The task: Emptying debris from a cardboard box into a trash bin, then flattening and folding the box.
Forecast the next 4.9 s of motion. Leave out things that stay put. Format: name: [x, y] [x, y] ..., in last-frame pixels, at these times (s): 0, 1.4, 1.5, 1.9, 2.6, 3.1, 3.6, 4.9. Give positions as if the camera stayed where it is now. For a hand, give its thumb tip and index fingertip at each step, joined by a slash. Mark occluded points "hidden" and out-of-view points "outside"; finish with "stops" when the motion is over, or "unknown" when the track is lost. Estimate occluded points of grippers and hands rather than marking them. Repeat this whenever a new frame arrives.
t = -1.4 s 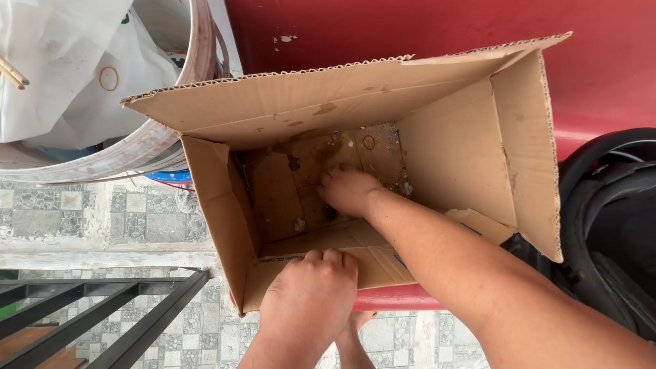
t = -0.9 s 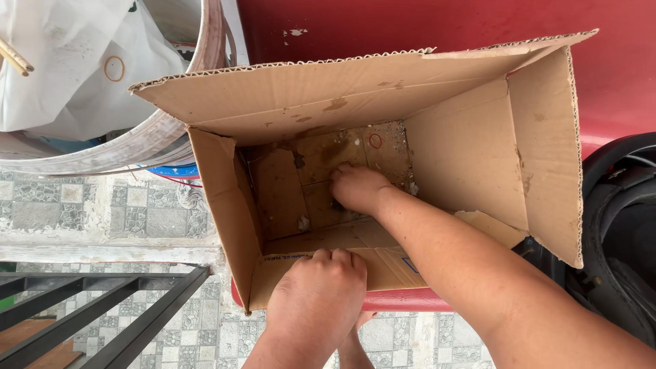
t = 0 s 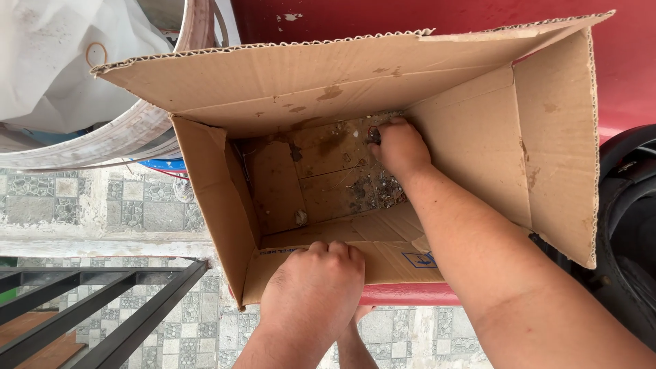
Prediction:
brown cardboard box with blue print: [364, 162] [375, 148] [378, 145] [370, 148] [384, 162] [367, 196] [352, 201] [364, 173]
handful of rubber bands and scraps: [374, 135] hidden hidden hidden [355, 168] hidden hidden hidden
left hand: [357, 314]/[335, 272] [334, 283]/[333, 272] [334, 283]/[335, 275] [329, 284]/[330, 274] [338, 283]/[340, 271] [347, 298]/[344, 294] [341, 306]/[340, 302] [331, 297]/[340, 270]
right hand: [373, 150]/[379, 136] [395, 180]/[398, 174] [395, 185]/[397, 180] [368, 162]/[375, 153] [359, 144]/[365, 164] unknown

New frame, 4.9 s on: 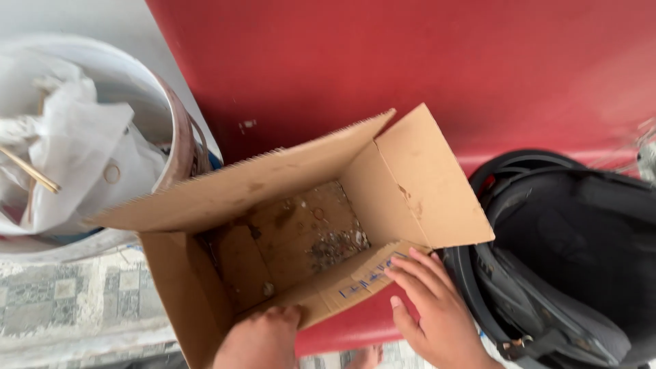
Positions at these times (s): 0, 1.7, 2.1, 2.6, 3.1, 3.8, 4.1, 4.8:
brown cardboard box with blue print: [302, 231] [36, 128] outside outside outside outside outside outside
left hand: [284, 340]/[292, 315] outside outside outside outside outside outside outside
right hand: [396, 301]/[390, 272] [336, 337]/[323, 228] outside/[65, 123] unknown

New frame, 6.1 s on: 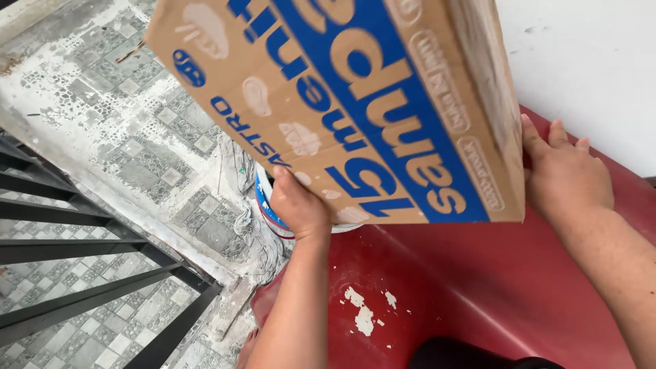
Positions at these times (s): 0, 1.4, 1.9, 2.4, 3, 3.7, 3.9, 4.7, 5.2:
brown cardboard box with blue print: [354, 108] [369, 109] [351, 105] [373, 100] [382, 95] [407, 97] [403, 96] [399, 99] [398, 102]
left hand: [280, 167]/[305, 168] [274, 187]/[291, 165] [269, 188]/[287, 164] [281, 180]/[304, 165] [290, 187]/[310, 167] [301, 177]/[320, 158] [306, 171]/[325, 144] [307, 155]/[331, 124] [314, 162]/[340, 130]
right hand: [511, 162]/[526, 114] [535, 156]/[549, 104] [529, 157]/[536, 120] [563, 147]/[553, 100] [519, 264]/[620, 227] [519, 264]/[595, 233] [525, 283]/[605, 252] [519, 272]/[595, 235] [501, 268]/[558, 229]

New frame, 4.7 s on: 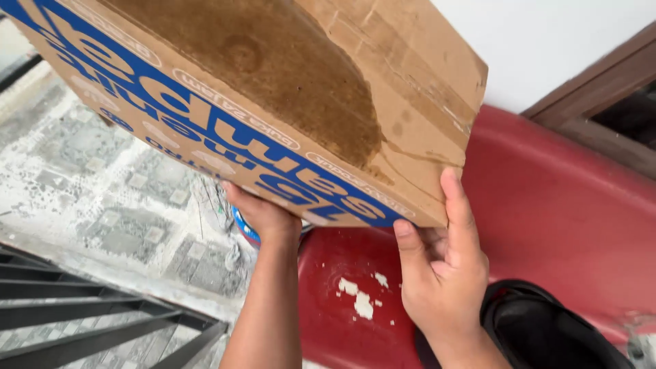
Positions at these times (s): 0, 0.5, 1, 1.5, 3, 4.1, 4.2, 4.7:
brown cardboard box with blue print: [266, 108] [269, 110] [266, 112] [274, 111] [430, 198] [423, 230] [426, 235] [419, 254]
left hand: [223, 182]/[242, 147] [232, 186]/[253, 150] [240, 189]/[263, 158] [236, 181]/[259, 150] [334, 277]/[336, 275] [444, 295]/[426, 296] [443, 300]/[428, 299] [418, 323]/[419, 320]
right hand: [401, 226]/[446, 172] [386, 228]/[419, 177] [384, 231]/[409, 187] [389, 247]/[419, 206] [438, 364]/[453, 345] [485, 276]/[510, 267] [473, 264]/[509, 254] [463, 300]/[507, 271]

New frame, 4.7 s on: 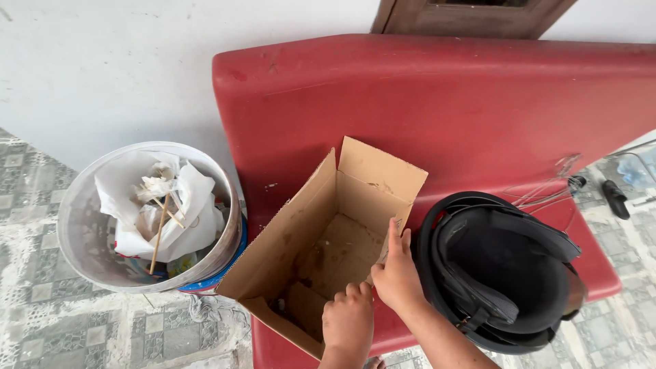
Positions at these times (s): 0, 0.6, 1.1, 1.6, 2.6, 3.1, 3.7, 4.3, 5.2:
left hand: [359, 303]/[358, 301] [332, 310]/[331, 304] [327, 312]/[328, 305] [331, 299]/[329, 296] [330, 280]/[328, 279] [322, 294]/[325, 287] [323, 302]/[327, 297] [350, 314]/[346, 316] [335, 310]/[334, 304]
right hand: [380, 264]/[400, 217] [358, 277]/[384, 237] [359, 282]/[363, 253] [361, 288]/[365, 265] [362, 266]/[365, 263] [392, 273]/[394, 254] [389, 233]/[386, 202] [373, 253]/[370, 212] [371, 230]/[372, 203]

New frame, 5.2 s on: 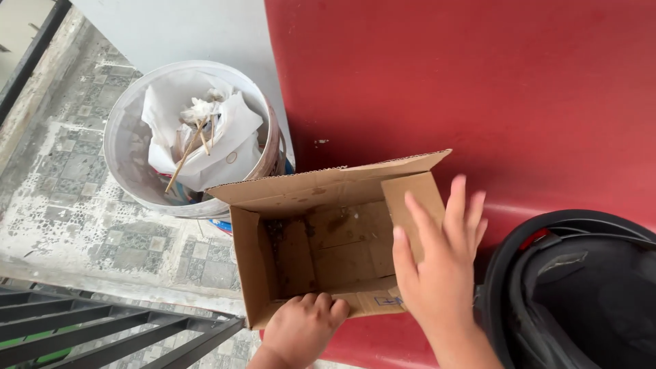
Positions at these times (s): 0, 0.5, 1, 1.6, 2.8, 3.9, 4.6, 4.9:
brown cardboard box with blue print: [333, 241] [329, 254] [325, 253] [328, 251] [335, 233] [317, 239] [315, 241] [311, 244]
left hand: [327, 320]/[328, 312] [321, 323]/[319, 319] [314, 321]/[312, 316] [343, 317]/[324, 291] [286, 294]/[297, 212] [278, 269]/[282, 233] [281, 254]/[284, 250] [284, 257]/[283, 255]
right hand: [393, 235]/[405, 199] [306, 239]/[287, 209] [290, 247]/[279, 214] [297, 203]/[310, 193] [309, 208]/[308, 196] [313, 271]/[314, 232] [300, 270]/[326, 253] [298, 268]/[327, 253]

